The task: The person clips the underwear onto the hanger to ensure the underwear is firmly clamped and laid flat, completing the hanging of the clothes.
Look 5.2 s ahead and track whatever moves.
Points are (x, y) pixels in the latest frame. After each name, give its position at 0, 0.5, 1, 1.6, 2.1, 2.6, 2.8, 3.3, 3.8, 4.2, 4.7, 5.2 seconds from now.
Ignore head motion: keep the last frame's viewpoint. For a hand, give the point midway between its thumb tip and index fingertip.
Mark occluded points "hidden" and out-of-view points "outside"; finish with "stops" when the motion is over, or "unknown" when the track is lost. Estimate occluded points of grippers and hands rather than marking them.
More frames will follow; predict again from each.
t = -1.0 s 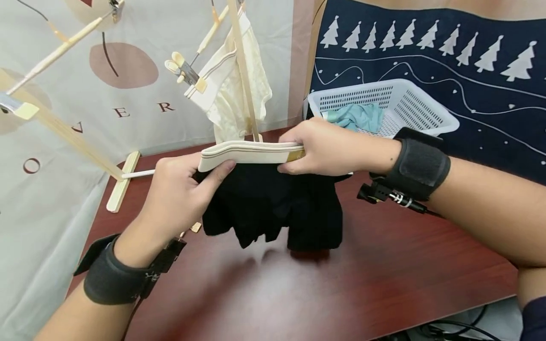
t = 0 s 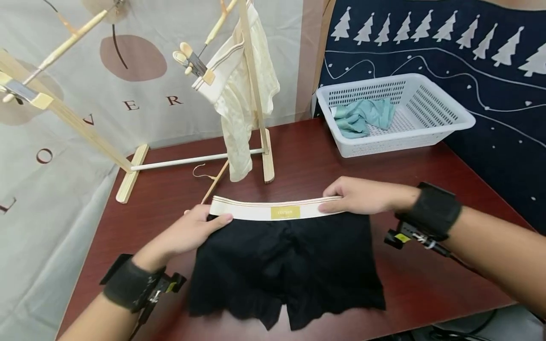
wooden clip hanger: (217, 179) (217, 179) (217, 179) (214, 175) (204, 186) (244, 204) (268, 203) (286, 188) (289, 192) (288, 191) (286, 194) (284, 194)
left hand: (235, 219) (230, 229) (207, 197) (201, 191) (185, 206) (221, 217) (244, 213) (261, 199) (262, 201) (304, 207) (328, 205) (328, 208)
right hand: (331, 211) (322, 211) (323, 210) (323, 210) (324, 210) (319, 184) (322, 184) (338, 176) (335, 183) stops

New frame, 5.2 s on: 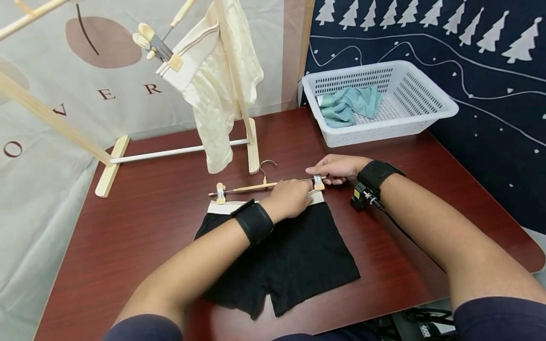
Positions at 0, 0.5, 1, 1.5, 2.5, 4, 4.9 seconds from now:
wooden clip hanger: (265, 186) (267, 185) (267, 185) (267, 186) (270, 186) (249, 187) (247, 182)
left hand: (312, 199) (315, 196) (316, 195) (315, 192) (289, 185) (212, 207) (214, 200)
right hand: (317, 177) (319, 174) (319, 173) (319, 173) (320, 179) (225, 190) (214, 177)

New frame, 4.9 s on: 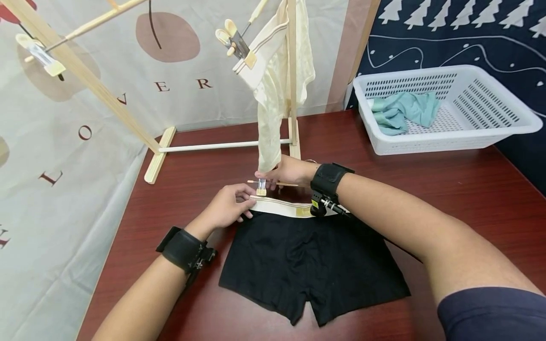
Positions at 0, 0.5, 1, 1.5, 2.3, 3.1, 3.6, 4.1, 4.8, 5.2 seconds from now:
black boxer briefs: (309, 256) (309, 255) (309, 255) (309, 255) (308, 255) (314, 258) (314, 258) (311, 262) (244, 239) (206, 185)
wooden clip hanger: (292, 185) (292, 185) (291, 185) (291, 186) (293, 190) (316, 193) (317, 193) (311, 196) (234, 174) (190, 130)
left hand: (257, 200) (256, 199) (256, 198) (257, 197) (255, 196) (267, 189) (292, 198) (284, 197) (205, 183) (165, 145)
right hand: (259, 177) (259, 177) (259, 176) (259, 176) (259, 184) (299, 141) (296, 46) (289, 52) stops

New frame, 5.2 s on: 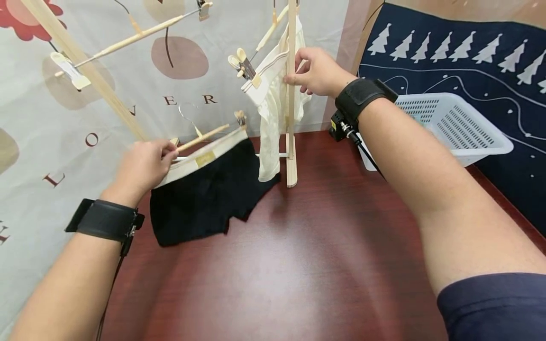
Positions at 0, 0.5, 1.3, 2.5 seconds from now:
black boxer briefs: (212, 188) (200, 132) (216, 110) (226, 100)
wooden clip hanger: (201, 138) (199, 67) (225, 22) (232, 28)
left hand: (177, 152) (169, 83) (184, 33) (228, 132)
right hand: (292, 75) (292, 75) (292, 75) (354, 98)

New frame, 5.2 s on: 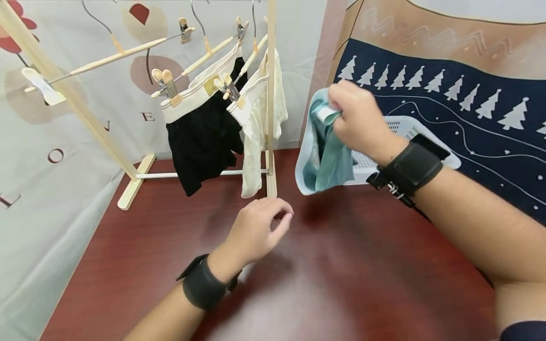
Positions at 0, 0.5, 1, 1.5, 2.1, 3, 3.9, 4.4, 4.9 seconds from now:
teal boxer briefs: (324, 147) (301, 207) (303, 214) (288, 216) (281, 200) (277, 181) (287, 249) (293, 258) (293, 258)
left hand: (290, 217) (282, 214) (270, 223) (232, 213) (212, 177) (213, 170) (233, 295) (243, 259) (237, 242)
right hand: (350, 110) (326, 167) (339, 173) (333, 180) (352, 156) (350, 140) (365, 260) (336, 251) (332, 250)

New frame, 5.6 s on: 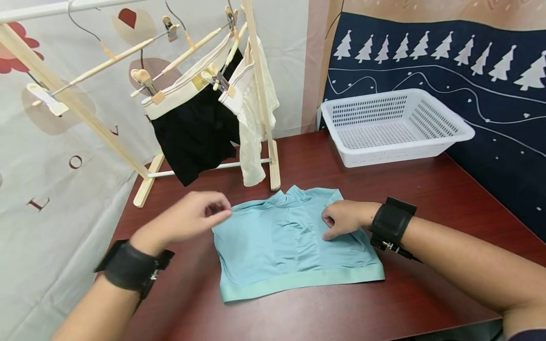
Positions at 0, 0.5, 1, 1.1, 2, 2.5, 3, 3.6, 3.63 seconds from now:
wooden clip hanger: (113, 60) (113, 60) (115, 60) (116, 60) (95, 62) (94, 124) (55, 117) (238, 193) (244, 197)
left hand: (228, 215) (84, 77) (74, 74) (79, 79) (57, 93) (59, 158) (31, 162) (195, 213) (202, 217)
right hand: (333, 235) (333, 235) (333, 235) (333, 235) (334, 235) (334, 234) (334, 234) (336, 214) (337, 211)

